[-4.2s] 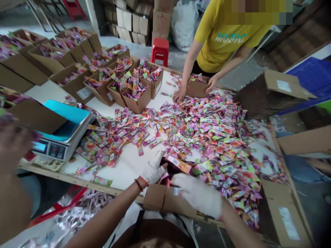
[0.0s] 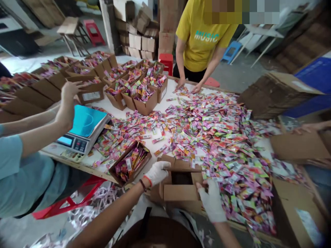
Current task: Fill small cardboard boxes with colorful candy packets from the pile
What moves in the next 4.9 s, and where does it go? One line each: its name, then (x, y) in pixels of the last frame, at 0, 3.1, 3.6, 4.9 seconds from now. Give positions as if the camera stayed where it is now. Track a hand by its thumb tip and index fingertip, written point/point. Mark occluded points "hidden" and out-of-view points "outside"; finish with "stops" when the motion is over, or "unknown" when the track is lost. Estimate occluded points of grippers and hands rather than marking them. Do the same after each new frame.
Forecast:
small cardboard box: (181, 186) (180, 175) (190, 175) (178, 180)
left hand: (168, 171)/(171, 164) (173, 156)/(172, 148) (176, 167)/(179, 153) (177, 159)/(180, 150)
right hand: (199, 185)/(202, 185) (189, 175)/(179, 173) (217, 130)/(213, 121) unknown

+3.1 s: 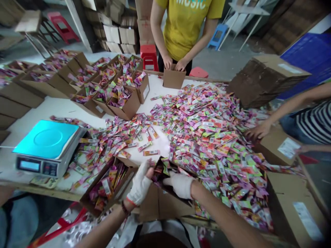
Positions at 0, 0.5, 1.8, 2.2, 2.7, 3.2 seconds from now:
small cardboard box: (164, 193) (176, 189) (164, 197) (149, 189) (131, 191) (132, 190)
handful of colorful candy packets: hidden hidden hidden (181, 144) (129, 171) (130, 174)
left hand: (156, 171)/(155, 159) (161, 181)/(163, 164) (162, 172)/(165, 158) (126, 180)/(129, 168) (115, 183)/(116, 172) (115, 184)/(117, 173)
right hand: (175, 191)/(164, 188) (205, 128)/(201, 118) unknown

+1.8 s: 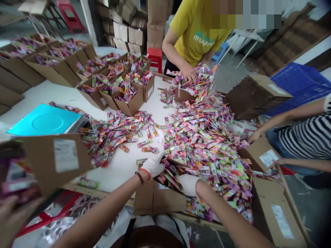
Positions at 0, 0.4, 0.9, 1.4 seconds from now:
small cardboard box: (161, 189) (148, 181) (132, 180) (132, 181)
handful of colorful candy packets: hidden (180, 145) (132, 162) (131, 166)
left hand: (162, 166)/(165, 155) (127, 170)/(130, 160) (116, 173)/(117, 163) (116, 173)/(118, 164)

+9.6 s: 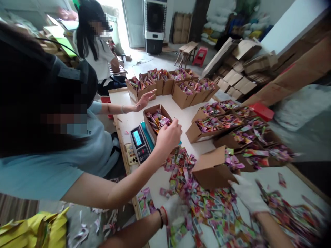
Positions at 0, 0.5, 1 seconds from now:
small cardboard box: (217, 169) (216, 227) (216, 245)
right hand: (231, 180)/(226, 178) outside outside/(217, 215)

